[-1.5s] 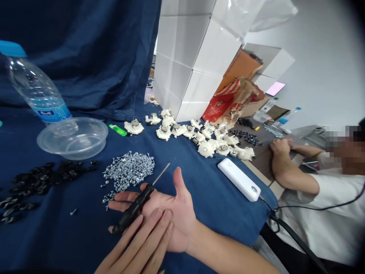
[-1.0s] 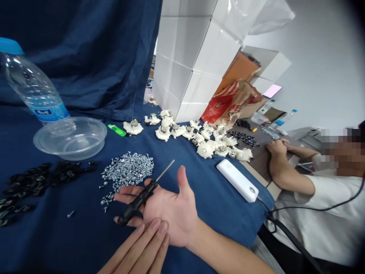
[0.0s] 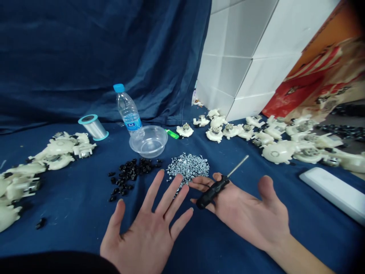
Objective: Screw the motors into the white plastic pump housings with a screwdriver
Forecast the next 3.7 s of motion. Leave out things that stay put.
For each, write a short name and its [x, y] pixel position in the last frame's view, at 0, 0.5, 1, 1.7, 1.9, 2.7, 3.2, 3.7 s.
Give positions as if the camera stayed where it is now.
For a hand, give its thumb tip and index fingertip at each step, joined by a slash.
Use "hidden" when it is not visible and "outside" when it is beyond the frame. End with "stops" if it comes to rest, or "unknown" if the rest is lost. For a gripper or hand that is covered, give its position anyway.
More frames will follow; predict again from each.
left hand: [125, 189]/[164, 170] [141, 188]/[170, 175] [125, 190]/[169, 172] [118, 191]/[167, 172] [117, 191]/[161, 169] [121, 193]/[174, 180] [136, 221]/[180, 187] [156, 227]/[180, 192]
right hand: [262, 170]/[219, 178] [259, 169]/[216, 179] [250, 169]/[218, 180] [243, 170]/[216, 177] [242, 170]/[219, 178] [238, 171]/[219, 179] [234, 172]/[219, 178] [235, 174]/[218, 177]

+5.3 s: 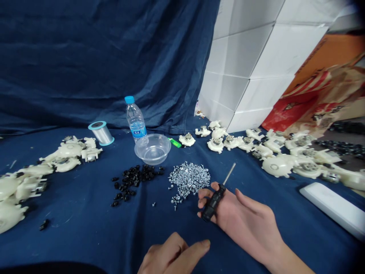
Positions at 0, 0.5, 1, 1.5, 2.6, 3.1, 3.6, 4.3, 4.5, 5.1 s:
black-handled screwdriver: [218, 195] [218, 195] [219, 195] [217, 195] [222, 197] [221, 196] [221, 199] [222, 199] [220, 214] [201, 226]
white plastic pump housing with motor: [10, 216] [10, 216] [10, 216] [2, 211] [171, 255] [174, 256] [176, 256] [176, 256] [180, 262] [174, 260]
small black plastic fitting: hidden hidden hidden hidden hidden hidden hidden [143, 213] [190, 240] [196, 253]
right hand: [232, 187]/[215, 188] [231, 187]/[216, 189] [231, 185]/[215, 187] [227, 184]/[212, 186] [230, 194]/[220, 193] [228, 192]/[218, 191] [221, 199]/[217, 196] [213, 209]/[211, 204] [200, 247]/[193, 218] [191, 241]/[193, 251]

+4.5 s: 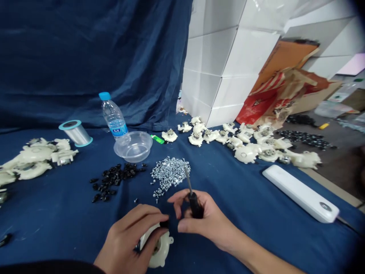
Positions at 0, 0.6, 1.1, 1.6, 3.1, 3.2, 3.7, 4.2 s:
black-handled screwdriver: [193, 198] [180, 212] [175, 226] [172, 237] [187, 181] [176, 177] [135, 179] [171, 196]
white plastic pump housing with motor: [157, 246] [155, 247] [154, 249] [153, 242] [161, 237] [160, 235] [150, 236] [151, 239]
small black plastic fitting: [165, 224] [174, 236] [169, 236] hidden [172, 234] [171, 232] [162, 232] [161, 231]
small silver screw: [136, 200] [136, 200] [136, 200] [136, 200] [136, 200] [136, 200] [148, 213] [163, 230]
left hand: [160, 220]/[168, 218] [162, 235]/[167, 230] [163, 234]/[164, 226] [161, 233]/[156, 205] [159, 235]/[168, 233] [159, 234]/[167, 232] [153, 232]/[158, 231] [152, 230]/[158, 229]
right hand: [173, 229]/[169, 205] [169, 226]/[171, 235] [173, 231]/[176, 236] [177, 235]/[174, 235] [172, 190]/[181, 193] [160, 192]/[173, 191] [126, 193]/[132, 193] [157, 237]/[176, 212]

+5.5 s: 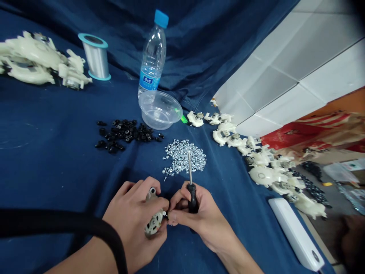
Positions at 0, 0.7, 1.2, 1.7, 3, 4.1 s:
black-handled screwdriver: [192, 187] [190, 185] [192, 186] [218, 197] [226, 224] hidden
left hand: [157, 215]/[164, 217] [159, 214]/[163, 219] [160, 210]/[164, 215] stops
right hand: [165, 222]/[189, 203] [163, 223]/[186, 199] [165, 223]/[186, 199] [215, 214]/[208, 193] [218, 226]/[231, 216] unknown

